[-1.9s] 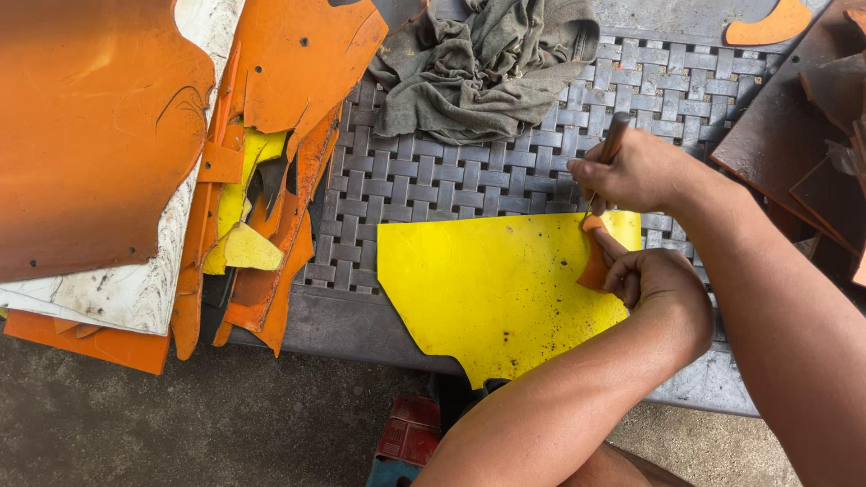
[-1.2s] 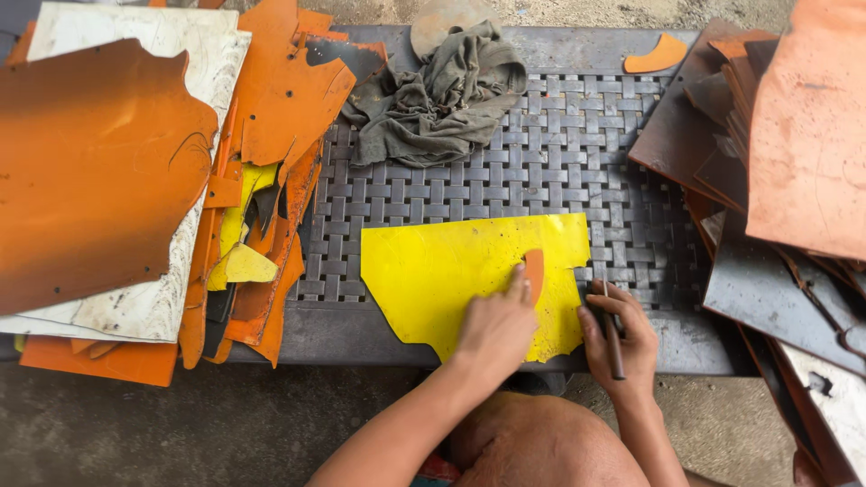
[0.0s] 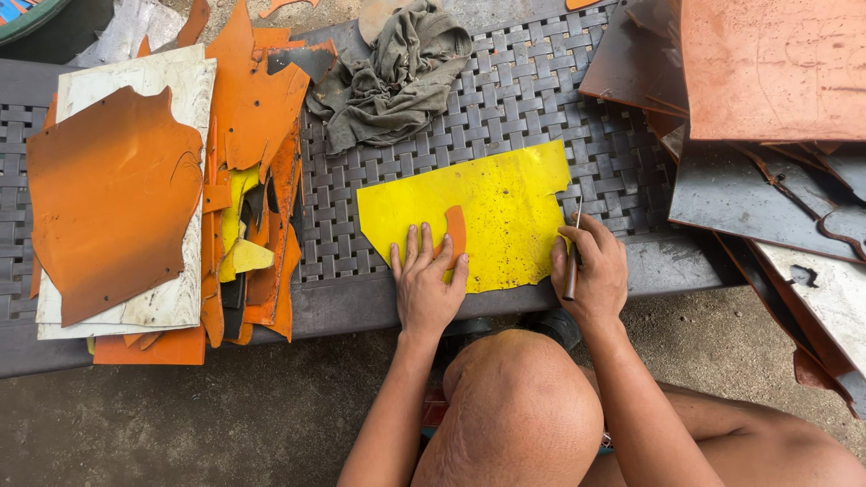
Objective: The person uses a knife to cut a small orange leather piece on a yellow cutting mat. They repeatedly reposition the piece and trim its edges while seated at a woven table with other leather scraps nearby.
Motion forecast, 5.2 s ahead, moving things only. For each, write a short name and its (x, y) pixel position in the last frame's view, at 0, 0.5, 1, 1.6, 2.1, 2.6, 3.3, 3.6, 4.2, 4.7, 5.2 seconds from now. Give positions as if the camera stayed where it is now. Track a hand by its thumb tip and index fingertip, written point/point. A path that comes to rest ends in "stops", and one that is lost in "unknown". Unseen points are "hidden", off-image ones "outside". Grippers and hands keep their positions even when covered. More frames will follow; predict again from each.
small curved orange template piece: (456, 233) (455, 232) (453, 231) (469, 227) (469, 227) (483, 227) (391, 230) (400, 266) (432, 253) stops
pointed knife tool with brown handle: (572, 264) (572, 265) (567, 263) (574, 258) (576, 263) (570, 267) (570, 269) (574, 270) (537, 238) (499, 263) (477, 272)
yellow speckled sheet: (470, 219) (470, 219) (470, 219) (470, 219) (470, 219) (470, 219) (470, 219) (470, 219) (491, 218) stops
left hand: (462, 260)/(450, 242) (460, 258)/(448, 241) (458, 259)/(446, 238) (476, 253)/(460, 229) (476, 253)/(446, 225) (490, 256)/(458, 224) (391, 247)/(377, 237) (380, 269)/(385, 255) (428, 277)/(417, 239) (439, 274)/(414, 242) (437, 276)/(415, 244)
right hand: (560, 243)/(566, 230) (558, 241)/(565, 229) (553, 241)/(562, 227) (563, 232)/(572, 226) (564, 241)/(575, 230) (552, 254)/(561, 242) (551, 252)/(561, 248) (554, 252)/(564, 256) (505, 227)/(521, 215) (465, 263)/(472, 231) (445, 281)/(443, 253)

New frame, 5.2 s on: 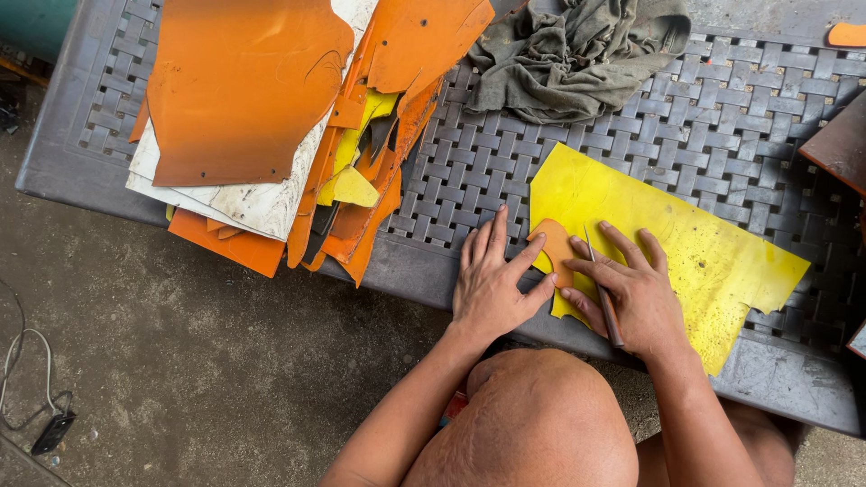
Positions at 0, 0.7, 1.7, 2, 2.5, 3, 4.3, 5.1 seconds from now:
pointed knife tool with brown handle: (605, 300) (609, 296) (611, 298) (610, 299) (611, 301) (612, 301) (613, 303) (641, 294)
left hand: (553, 283)/(542, 239) (552, 285)/(547, 248) (538, 275)/(547, 250) (538, 273)/(547, 252) (537, 274)/(547, 252) (537, 276)/(548, 255) (537, 277)/(551, 256) (558, 287)/(550, 282)
right hand: (563, 294)/(572, 263) (561, 295)/(575, 260) (566, 295)/(576, 262) (565, 296)/(576, 264) (565, 296)/(578, 265) (565, 299)/(579, 266) (565, 301)/(579, 267) (592, 276)/(594, 255)

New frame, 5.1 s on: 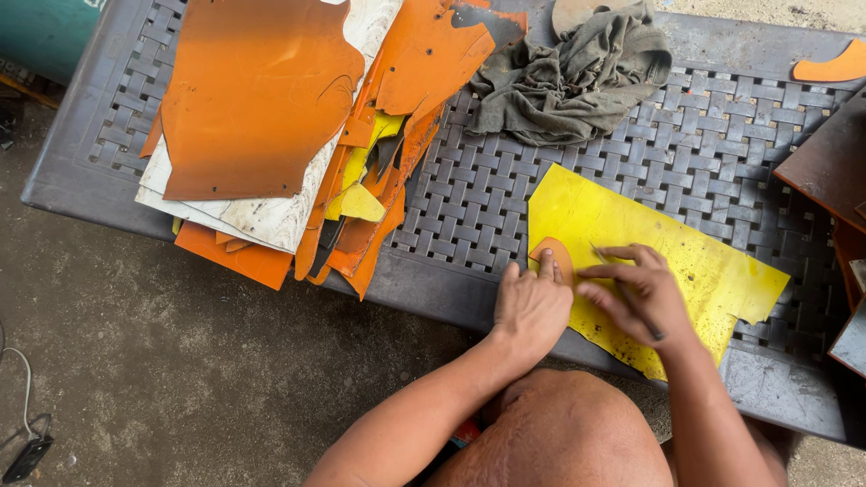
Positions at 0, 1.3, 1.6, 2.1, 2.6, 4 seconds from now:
small curved orange template piece: (555, 258) (557, 254) (550, 253) (540, 252) (544, 254) (557, 279)
pointed knife tool with brown handle: (632, 302) (626, 317) (625, 360) (599, 373) (594, 377) (551, 239)
left hand: (552, 296)/(544, 292) (558, 284)/(551, 283) (565, 271)/(567, 267) (587, 271)/(592, 268) (587, 285)/(587, 280) (592, 290)/(587, 289)
right hand: (585, 285)/(586, 264) (593, 280)/(595, 301) (593, 315)/(585, 324) (573, 335)/(569, 323) (564, 344)/(567, 320) (515, 261)/(546, 271)

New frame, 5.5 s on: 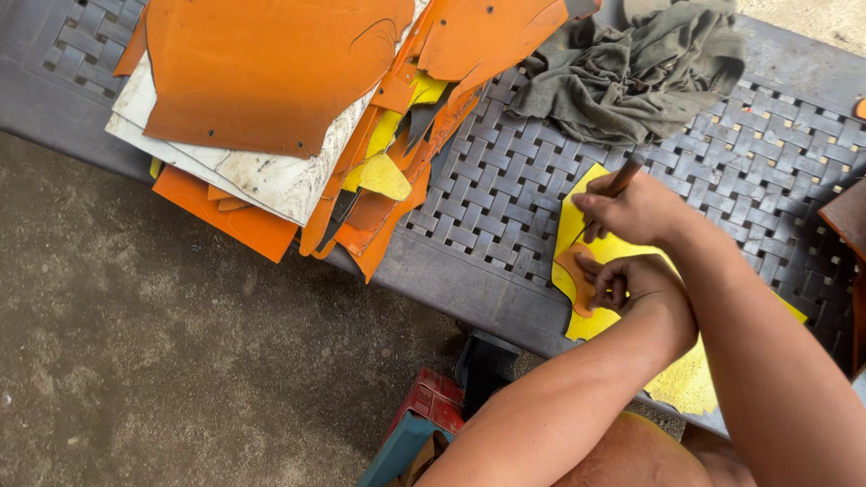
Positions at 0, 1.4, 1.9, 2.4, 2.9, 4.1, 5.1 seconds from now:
small curved orange template piece: (579, 275) (609, 304) (635, 316) (634, 313) stops
pointed knife tool with brown handle: (612, 191) (725, 380) (673, 377) (670, 377) (668, 375) (664, 374) (661, 372)
left hand: (615, 302)/(610, 291) (599, 321)/(596, 275) (621, 330)/(623, 294) (614, 323)/(623, 293) (607, 321)/(623, 294) (580, 311)/(622, 285) (608, 334)/(623, 297)
right hand: (574, 203)/(587, 221) (717, 340)/(717, 331) (629, 358)/(645, 333) (630, 355)/(642, 335) (628, 353)/(641, 334) (624, 354)/(639, 330) (622, 348)/(637, 325)

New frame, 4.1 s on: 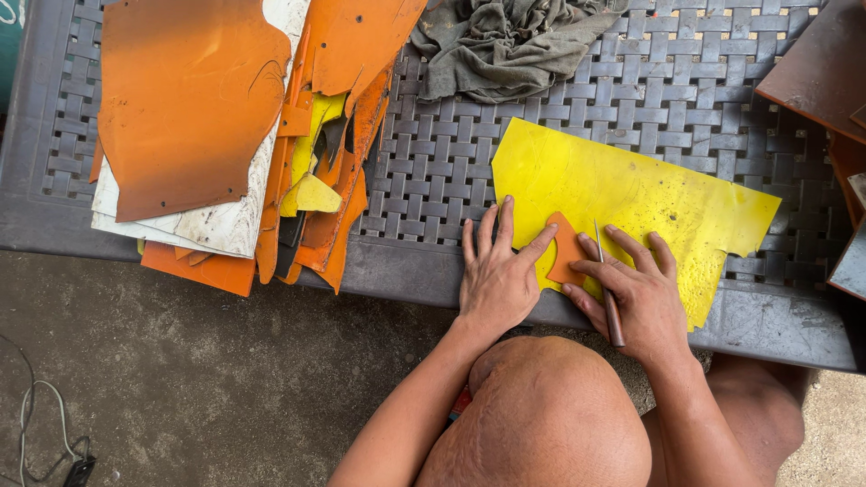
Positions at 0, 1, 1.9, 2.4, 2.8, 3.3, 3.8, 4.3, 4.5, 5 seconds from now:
small curved orange template piece: (564, 249) (565, 246) (565, 248) (564, 249) (568, 243) (576, 245) (575, 248) (574, 246) (578, 273) (568, 244)
pointed knife tool with brown handle: (609, 299) (604, 298) (606, 303) (605, 304) (604, 301) (657, 219) (647, 253) (660, 354) (650, 351) (609, 342)
left hand: (527, 263)/(556, 228) (552, 277)/(559, 239) (534, 270)/(559, 236) (532, 269)/(561, 238) (557, 268)/(560, 232) (554, 275)/(553, 247) (557, 273)/(549, 268) (557, 260)/(555, 248) (568, 260)/(561, 261) (585, 255)/(583, 258)
right hand: (566, 290)/(578, 264) (563, 285)/(573, 261) (562, 288)/(577, 263) (562, 288)/(577, 265) (562, 288)/(572, 262) (616, 195)/(600, 213) (607, 228)/(602, 244) (629, 306)/(604, 307) (614, 307)/(595, 308) (572, 301)/(571, 302)

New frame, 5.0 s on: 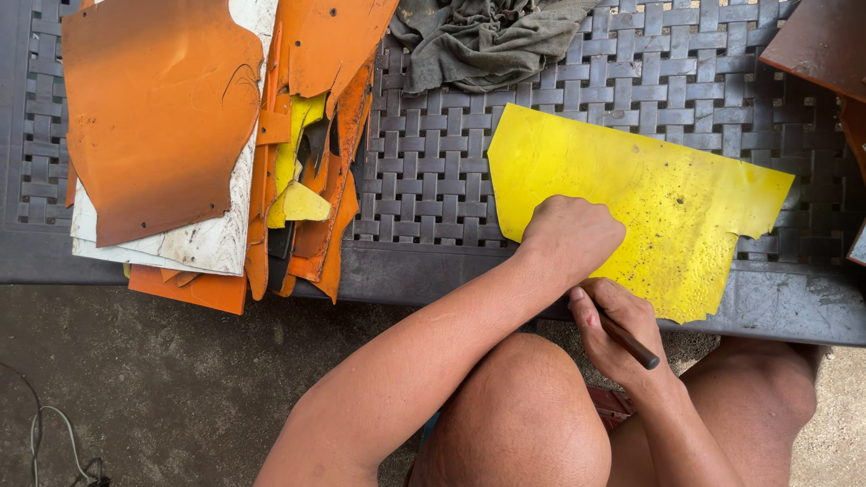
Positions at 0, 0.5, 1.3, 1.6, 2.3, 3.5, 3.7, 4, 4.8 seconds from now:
small curved orange template piece: (569, 231) (558, 202) (565, 263) (566, 262) (569, 261) (566, 247) (560, 223) (551, 236) (590, 244)
pointed knife tool with brown handle: (617, 333) (821, 318) (566, 200) (567, 202) (543, 169) (630, 140) (699, 205) (719, 299) (659, 297)
left hand: (587, 242)/(585, 245) (590, 245)/(593, 251) (606, 278)/(599, 273) (607, 277)/(597, 269) (608, 276)/(594, 261) (596, 265)/(581, 246) (592, 279)/(578, 267) (547, 279)/(528, 243) (591, 292)/(583, 242)
right hand: (576, 293)/(575, 293) (760, 246)/(728, 261) (520, 228)/(548, 249) (519, 230)/(544, 252) (509, 225)/(531, 220) (583, 146)/(589, 169) (650, 175)/(645, 185) (700, 251)/(699, 252) (623, 285)/(642, 247)

